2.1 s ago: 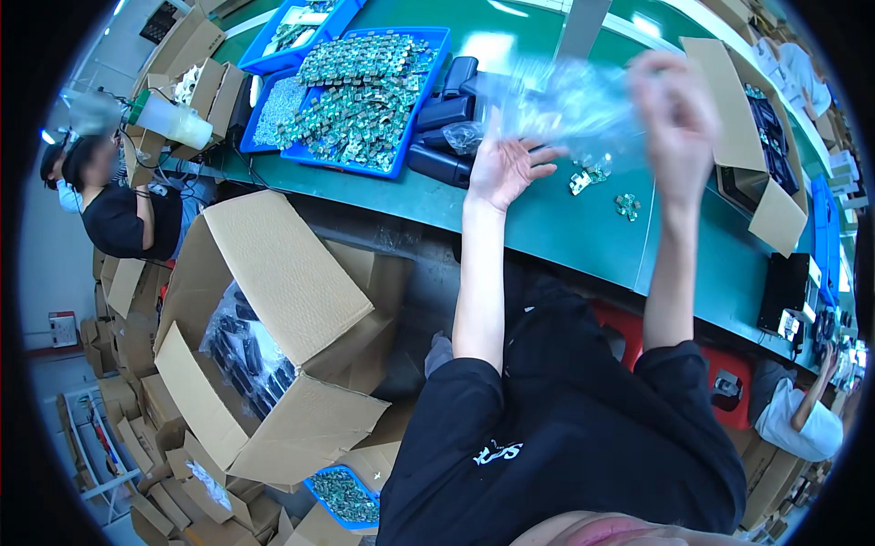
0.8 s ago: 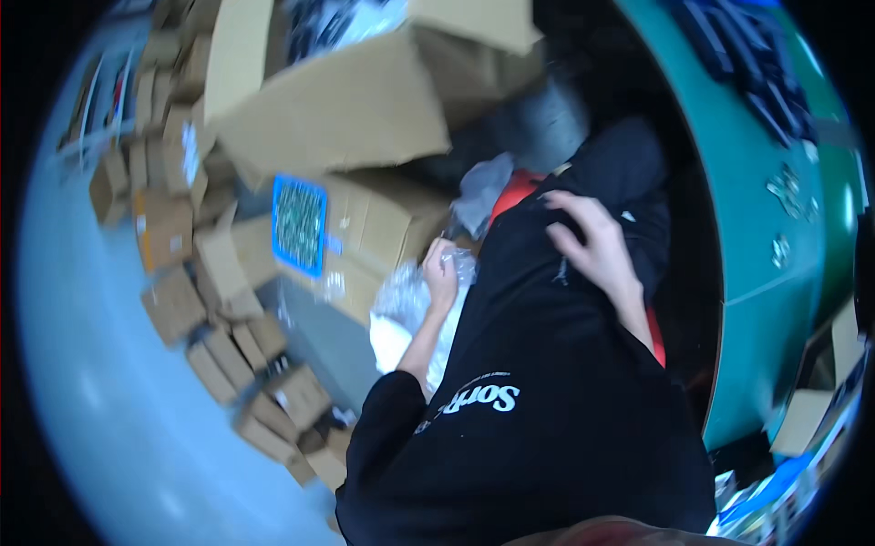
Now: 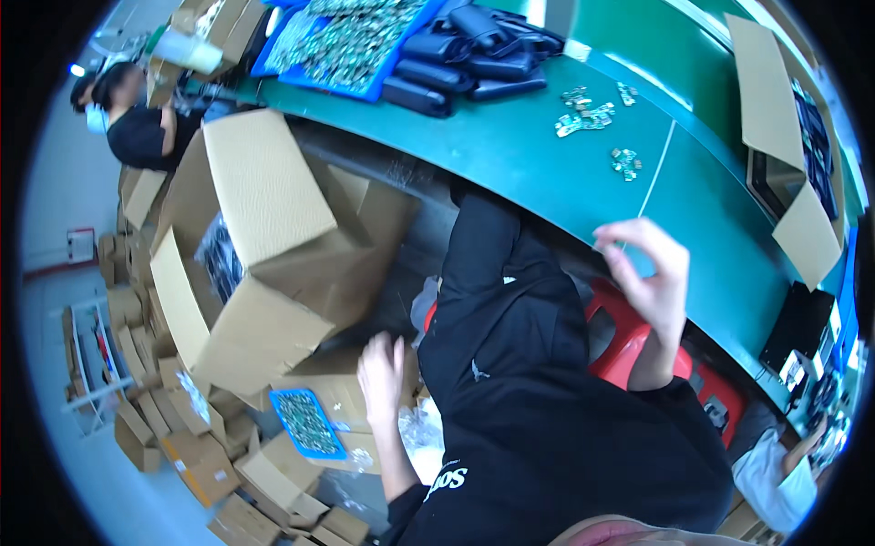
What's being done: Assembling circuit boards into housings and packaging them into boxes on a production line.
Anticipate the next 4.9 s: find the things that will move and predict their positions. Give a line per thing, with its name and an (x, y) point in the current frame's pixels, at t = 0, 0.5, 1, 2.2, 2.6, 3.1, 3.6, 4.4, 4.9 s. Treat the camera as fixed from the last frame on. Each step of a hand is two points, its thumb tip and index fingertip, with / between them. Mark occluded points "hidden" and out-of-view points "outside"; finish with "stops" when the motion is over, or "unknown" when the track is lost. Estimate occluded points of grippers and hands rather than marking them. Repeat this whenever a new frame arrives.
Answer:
dark blue plastic housing: (479, 27) (476, 31) (455, 18) (589, 200) (587, 202) (590, 199) (602, 202) (612, 199) (651, 184)
small green circuit board: (626, 160) (626, 160) (628, 161) (607, 170) (602, 175) (609, 178) (616, 183) (625, 179) (659, 160)
left hand: (404, 346)/(392, 346) (441, 20)/(489, 10) (431, 25)/(466, 2) (592, 196)/(599, 179) (590, 189)/(596, 182) (594, 182)/(599, 186) (599, 179)/(610, 194) (599, 175)/(620, 188) (628, 170)/(634, 157)
right hand: (611, 251)/(603, 239) (652, 165)/(650, 142) (617, 176)/(624, 151) (616, 181)/(626, 166) (609, 187)/(620, 172) (612, 193)/(625, 165) (619, 208)/(625, 159) (615, 222)/(643, 157) (631, 226)/(670, 139)

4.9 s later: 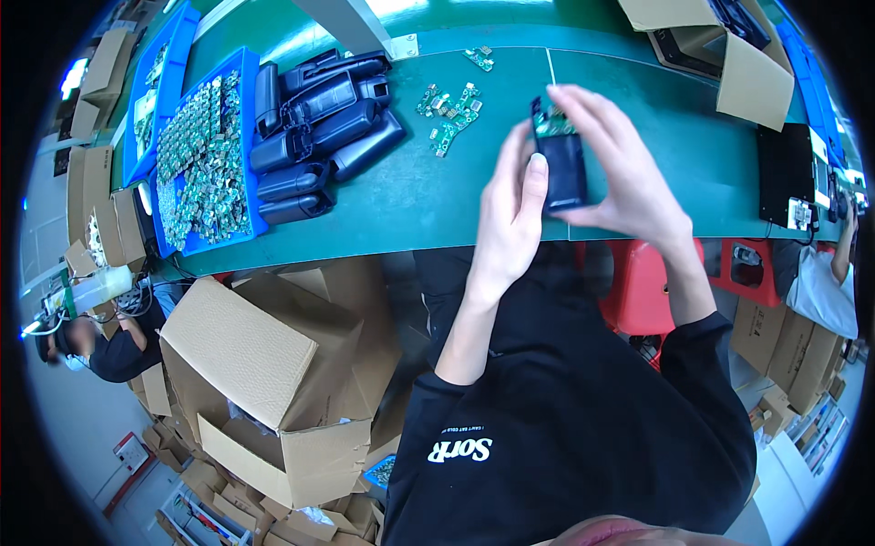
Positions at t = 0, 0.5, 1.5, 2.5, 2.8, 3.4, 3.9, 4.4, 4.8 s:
dark blue plastic housing: (559, 154) (586, 89) stops
dark blue plastic housing: (324, 100) (318, 100) (303, 156) (528, 194) (526, 198) (531, 204) (530, 207) (535, 211) (551, 196)
small green circuit board: (554, 124) (582, 63) stops
small green circuit board: hidden (527, 159) (517, 166) (556, 169) (526, 179) (529, 179) (533, 181) (534, 181) (553, 174)
left hand: (527, 153)/(527, 125) (350, 131)/(329, 100) (248, 156)/(246, 134) (530, 178)/(527, 151) (535, 188)/(532, 154) (530, 187)/(536, 159) (512, 180)/(542, 165) (506, 178)/(524, 163) (529, 168)/(550, 153)
right hand: (564, 197)/(553, 90) (574, 118)/(572, 50) (527, 179)/(523, 155) (565, 171)/(574, 149) (544, 176)/(543, 159) (549, 177)/(547, 162) (553, 196)/(526, 148) (553, 205)/(536, 160) (570, 194)/(547, 143)

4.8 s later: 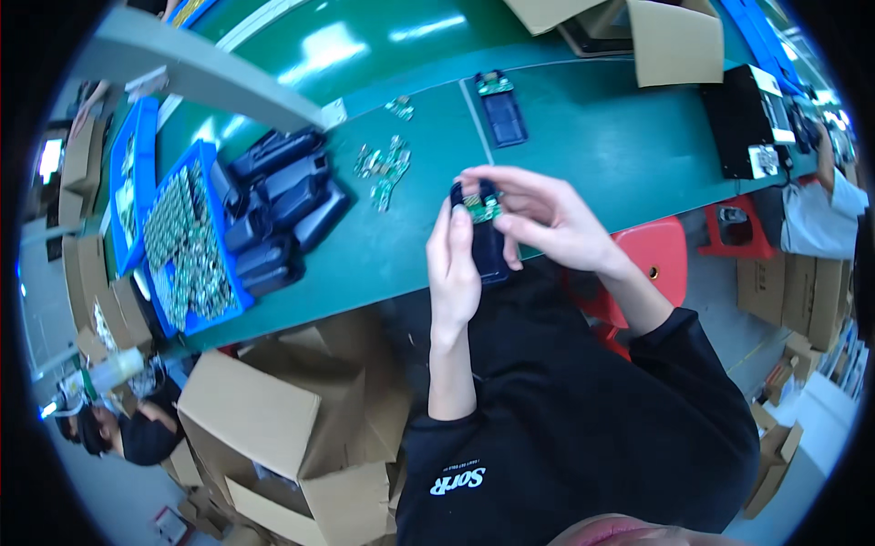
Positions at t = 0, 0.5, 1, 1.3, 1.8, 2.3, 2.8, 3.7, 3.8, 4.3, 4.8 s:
dark blue plastic housing: (483, 229) (470, 242) (464, 246) (462, 249) (466, 238) (494, 183) (561, 100) (547, 110) stops
dark blue plastic housing: (298, 199) (298, 199) (298, 199) (298, 199) (298, 199) (298, 199) (299, 202) (395, 257) (397, 252) (403, 254) (419, 261)
small green circuit board: (479, 209) (470, 218) (462, 221) (459, 223) (459, 208) (482, 153) (550, 82) (542, 86) stops
small green circuit board: (401, 106) (401, 106) (401, 106) (401, 106) (401, 106) (401, 106) (401, 106) (412, 122) (417, 122) (413, 250) (405, 252)
left hand: (457, 209)/(477, 187) (463, 218)/(483, 196) (458, 218)/(480, 198) (452, 219)/(482, 204) (446, 209)/(482, 194) (441, 182)/(455, 157) (304, 217)/(296, 178) (395, 275)/(373, 260) (391, 272)/(374, 256) (413, 258)/(388, 225) (422, 261)/(416, 224)
right hand: (499, 223)/(466, 181) (494, 220)/(481, 200) (492, 226)/(468, 176) (493, 228)/(463, 178) (484, 222)/(464, 174) (525, 216)/(483, 122) (570, 135)/(545, 63) (409, 111)/(412, 101) (415, 112)/(417, 101) (423, 237)/(409, 228) (421, 240)/(407, 233)

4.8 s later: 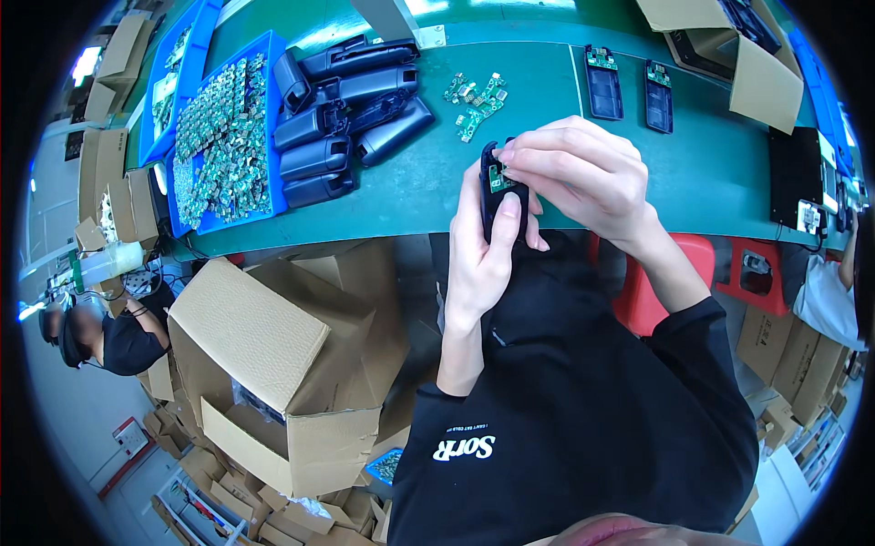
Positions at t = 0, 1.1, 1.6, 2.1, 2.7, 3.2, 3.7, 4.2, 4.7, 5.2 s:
dark blue plastic housing: (503, 195) (511, 208) (521, 211) (516, 202) (532, 200) (535, 192) (532, 191) (539, 173) (541, 183) (555, 184)
small green circuit board: (502, 177) (509, 185) (517, 188) (518, 180) (535, 176) (536, 164) (534, 162) (539, 148) (540, 152) (552, 154)
left hand: (513, 193)/(510, 157) (504, 190)/(510, 184) (516, 194)/(519, 196) (498, 178)/(521, 185) (515, 171)/(536, 184) (514, 164)/(536, 183) (498, 168)/(542, 182) (519, 152)/(549, 158) (525, 159)/(549, 161) (539, 164)/(553, 163)
right hand: (520, 171)/(517, 156) (524, 189)/(536, 179) (532, 188)/(542, 177) (541, 188)/(526, 142) (553, 194)/(533, 142) (556, 181)/(538, 125) (557, 182)/(538, 124) (543, 218)/(538, 109) (562, 165)/(541, 125) (567, 157)/(561, 140)

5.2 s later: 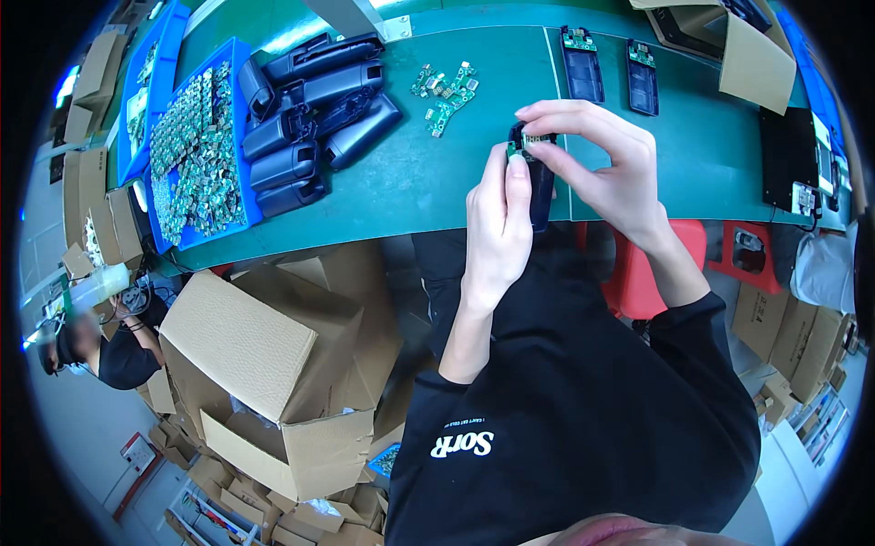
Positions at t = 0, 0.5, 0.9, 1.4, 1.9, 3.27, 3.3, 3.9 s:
dark blue plastic housing: (532, 177) (533, 179) (529, 185) (520, 183) (523, 186) (523, 171) (521, 169) (528, 67)
small green circuit board: (526, 146) (532, 148) (527, 154) (520, 153) (524, 161) (522, 140) (521, 138) (511, 38)
left hand: (513, 156)/(529, 153) (516, 159)/(533, 152) (513, 162)/(529, 165) (492, 156)/(527, 157) (496, 164)/(529, 161) (487, 148)/(531, 150) (486, 146)/(531, 150) (381, 132)/(359, 108)
right hand: (543, 148)/(534, 130) (546, 151)/(543, 134) (547, 159)/(541, 135) (545, 168)/(519, 119) (548, 176)/(526, 122) (537, 162)/(527, 94) (536, 167)/(527, 92) (536, 105)/(495, 21)

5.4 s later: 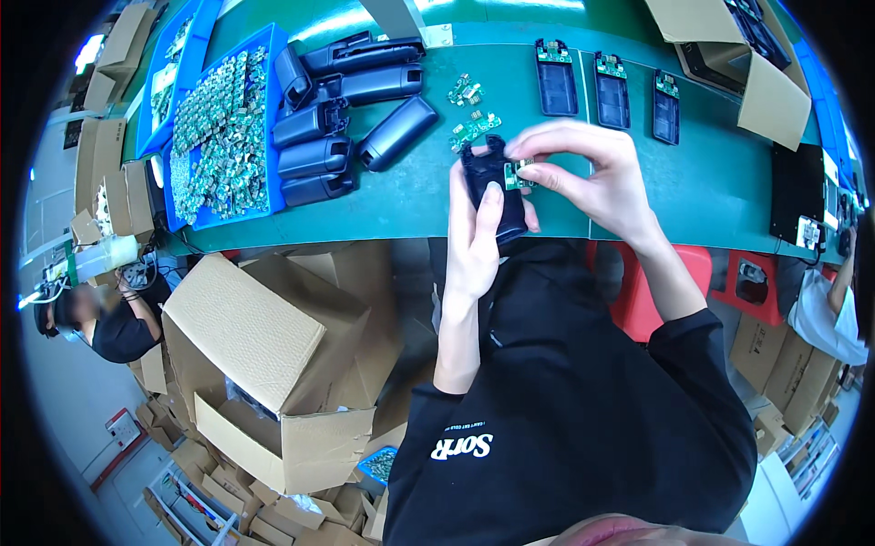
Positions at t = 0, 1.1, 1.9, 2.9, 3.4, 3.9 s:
dark blue plastic housing: (494, 191) (513, 205) (528, 205) (550, 200) stops
small green circuit board: (518, 175) (507, 184) (527, 181) (551, 172) stops
left hand: (499, 182)/(494, 151) (503, 191)/(517, 167) unknown
right hand: (526, 174)/(518, 150) (530, 188)/(530, 170) (551, 189)/(525, 140) (571, 192)/(553, 148) (568, 197)/(550, 150) (567, 199)/(542, 141)

